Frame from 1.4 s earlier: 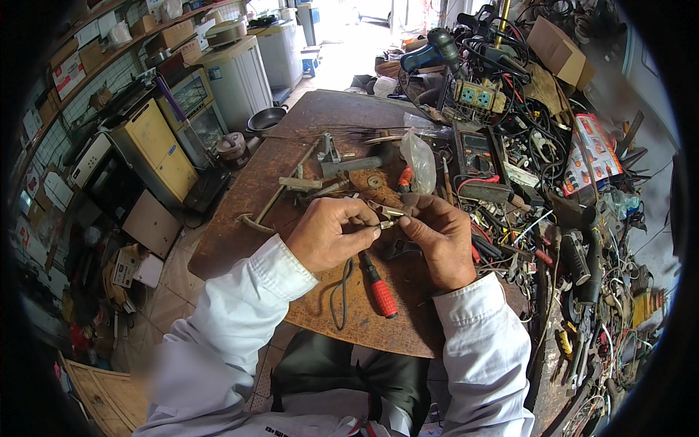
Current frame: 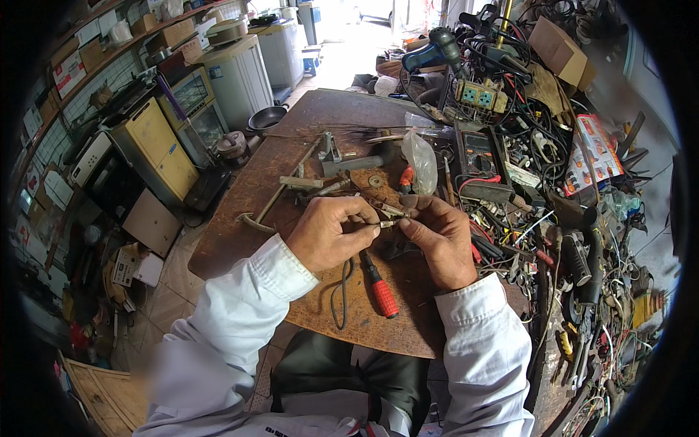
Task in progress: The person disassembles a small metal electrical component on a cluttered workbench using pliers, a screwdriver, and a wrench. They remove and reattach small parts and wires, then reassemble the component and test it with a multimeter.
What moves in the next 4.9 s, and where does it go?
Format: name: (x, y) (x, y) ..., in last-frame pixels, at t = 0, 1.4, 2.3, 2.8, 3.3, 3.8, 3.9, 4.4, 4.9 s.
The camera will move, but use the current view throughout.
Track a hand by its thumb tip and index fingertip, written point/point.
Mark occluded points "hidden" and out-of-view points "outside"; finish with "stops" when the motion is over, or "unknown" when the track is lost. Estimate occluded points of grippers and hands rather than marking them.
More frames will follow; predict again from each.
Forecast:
small metal bracket with ceramic electrode: (393, 216) (393, 218) (393, 222) (393, 222) (393, 227) (394, 228) (396, 230) (394, 224) (380, 228)
right hand: (402, 221)/(399, 210) (406, 217)/(398, 212) (398, 231)/(398, 216) (399, 229)/(399, 218) (402, 230)/(402, 218) (402, 237)/(397, 217) (403, 238)/(399, 221) (401, 231)/(401, 208) (393, 236)/(389, 223)

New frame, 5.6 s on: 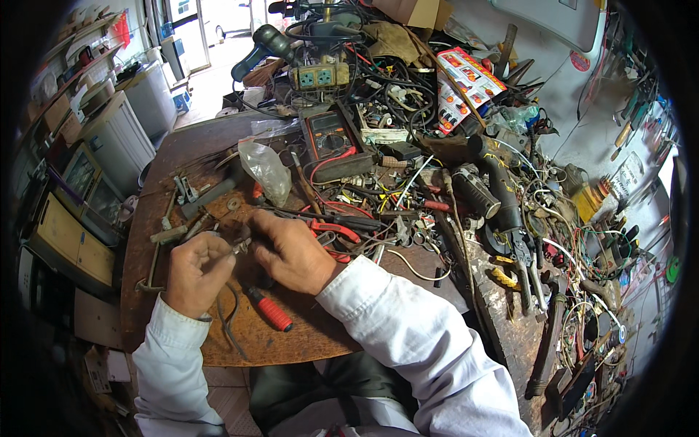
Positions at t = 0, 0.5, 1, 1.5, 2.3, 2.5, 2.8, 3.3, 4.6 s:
short black wire: (223, 317) (224, 316) (225, 317) (224, 316) (237, 319) stops
right hand: (255, 247)/(253, 231) (253, 246)/(249, 239) (248, 252)/(237, 232) (254, 246)/(248, 236) (261, 245)/(249, 232) (264, 242)/(256, 228) stops

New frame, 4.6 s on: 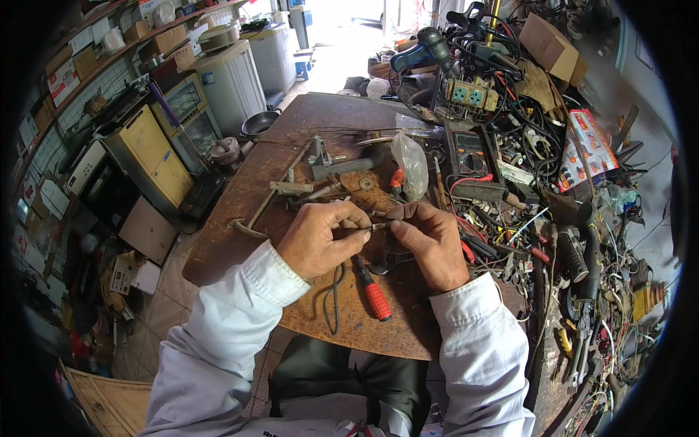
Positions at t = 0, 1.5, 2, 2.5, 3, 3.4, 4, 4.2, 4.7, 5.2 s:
small metal bracket with ceramic electrode: (383, 223) (408, 204) (406, 205) (398, 192) (353, 189) (353, 189) hidden hidden hidden hidden
short black wire: (334, 293) (255, 247) (237, 217) (239, 217) (241, 216) (241, 216) hidden hidden hidden hidden
long grey wire assembly with metal ends: hidden hidden hidden hidden hidden hidden (490, 265) (490, 265) (490, 265) (517, 245)
left hand: (364, 235)/(363, 228) (297, 174)/(301, 173) (262, 155)/(261, 149) (297, 168)/(286, 130) (310, 175)/(311, 157) (323, 185)/(327, 176) (387, 228)/(389, 221) (389, 217)/(395, 207) (393, 225)/(396, 212) (408, 225)/(407, 194)
right hand: (393, 228)/(389, 218) (410, 212)/(411, 205) (415, 211)/(413, 198) (408, 199)/(408, 181) (441, 228)/(448, 220) (420, 232)/(428, 227) (515, 208)/(513, 201) (490, 216)/(492, 213) (498, 278)/(515, 235) (537, 255)/(546, 223)

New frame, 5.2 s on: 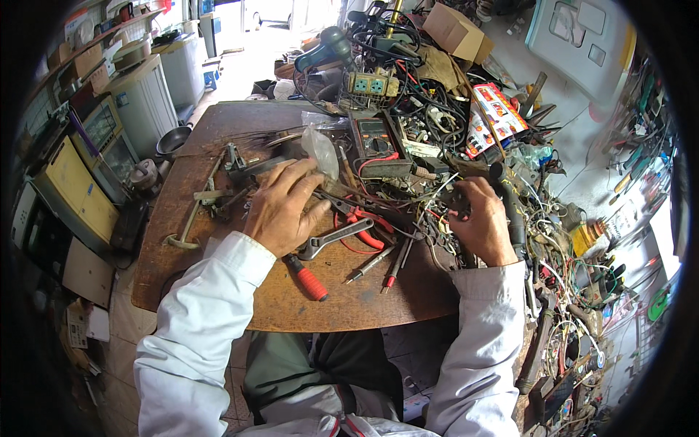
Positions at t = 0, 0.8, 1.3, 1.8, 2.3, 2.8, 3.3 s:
long grey wire assembly with metal ends: (428, 208) (281, 146) (278, 166) (261, 165) (261, 165) (285, 174) (288, 173)
left hand: (326, 210)/(319, 182) (274, 155)/(289, 144) (266, 160)/(278, 154) (279, 173)/(285, 162) (279, 173)/(286, 163) (280, 179)/(283, 169) (279, 177)/(282, 167)
right hand: (454, 216)/(457, 187) (384, 182)/(373, 172) (347, 232)/(346, 192) (336, 238)/(336, 198) (335, 239)/(336, 198) (331, 239)/(334, 190) (331, 237)/(330, 195)

